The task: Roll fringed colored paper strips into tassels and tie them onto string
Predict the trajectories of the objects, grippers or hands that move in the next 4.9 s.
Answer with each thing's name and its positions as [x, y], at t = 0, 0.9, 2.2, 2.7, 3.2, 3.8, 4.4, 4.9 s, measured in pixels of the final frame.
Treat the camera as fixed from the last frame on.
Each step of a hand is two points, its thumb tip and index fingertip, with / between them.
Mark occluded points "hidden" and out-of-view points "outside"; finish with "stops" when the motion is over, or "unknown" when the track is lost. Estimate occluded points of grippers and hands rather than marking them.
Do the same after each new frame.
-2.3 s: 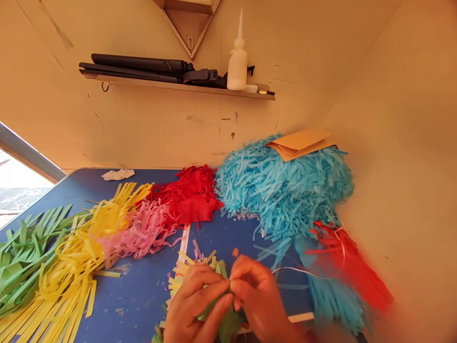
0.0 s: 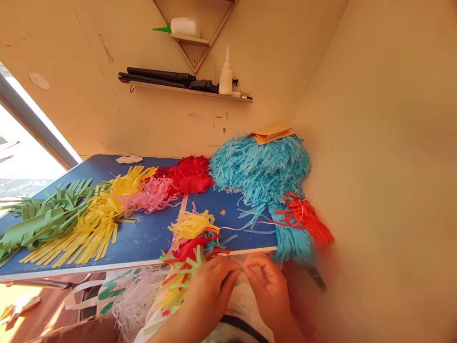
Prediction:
green paper tassel: hidden hidden hidden hidden [226, 274] [223, 289] [226, 287] [228, 290]
right hand: [247, 268]/[246, 268] [250, 273]/[254, 268] [304, 199]/[306, 203] unknown

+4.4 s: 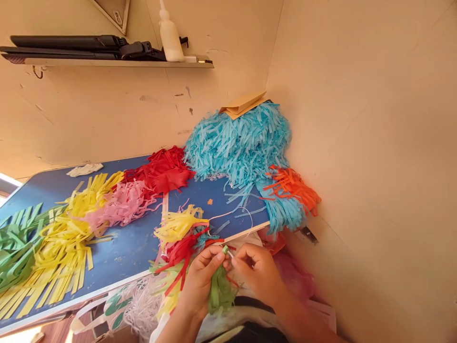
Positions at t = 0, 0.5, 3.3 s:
multicolored tassel garland: [180, 248] [180, 248] [323, 202]
left hand: [225, 255]/[224, 255] [228, 257]/[225, 254] [204, 269]/[212, 260]

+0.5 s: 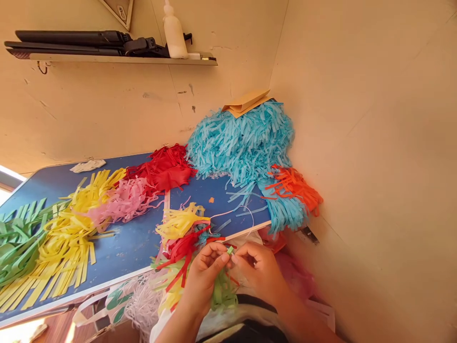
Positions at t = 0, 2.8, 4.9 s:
green paper tassel: [224, 286] hidden [150, 250]
multicolored tassel garland: [182, 246] [326, 202] [156, 317]
left hand: [229, 254]/[226, 252] [204, 266]/[213, 257] [160, 273]/[165, 270]

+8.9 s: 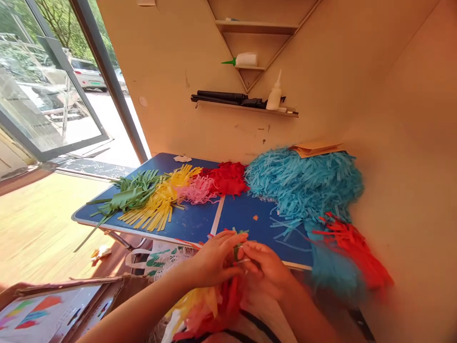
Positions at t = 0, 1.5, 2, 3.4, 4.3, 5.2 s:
green paper tassel: [239, 244] [189, 244] hidden hidden hidden hidden
multicolored tassel garland: [211, 300] [179, 294] [225, 272] [251, 250] hidden [213, 217]
white string: [244, 260] [365, 327] hidden hidden [263, 261] [228, 215]
left hand: [241, 268]/[247, 237] [185, 267]/[197, 272] [236, 255]/[242, 251] [248, 242]/[252, 239] unknown

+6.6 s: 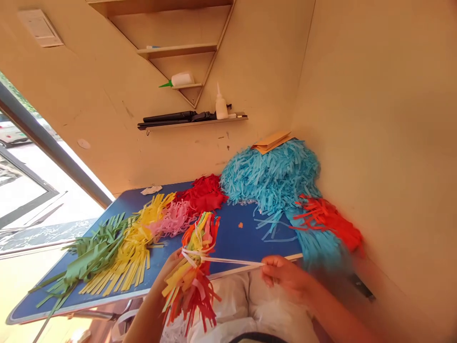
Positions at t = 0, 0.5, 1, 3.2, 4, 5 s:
multicolored tassel garland: [231, 268] [228, 270] [252, 284] [269, 228] stops
white string: [225, 260] [228, 255] [250, 273] [264, 221] stops
printed packaging cards: hidden hidden hidden outside outside [229, 283]
right hand: [263, 267]/[263, 279] [233, 271]/[237, 278] [248, 258]/[246, 257] outside outside [252, 273]/[263, 277]

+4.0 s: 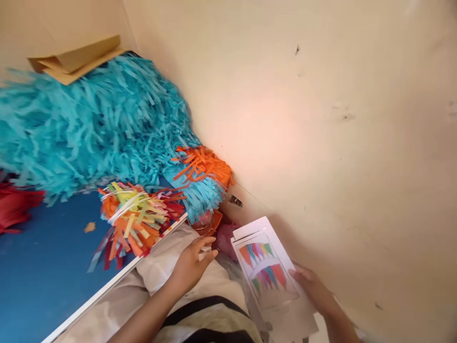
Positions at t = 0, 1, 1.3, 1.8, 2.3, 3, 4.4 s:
printed packaging cards: [270, 276] outside hidden outside outside outside hidden
right hand: [288, 270]/[277, 270] outside outside outside [63, 317]/[61, 271] outside unknown

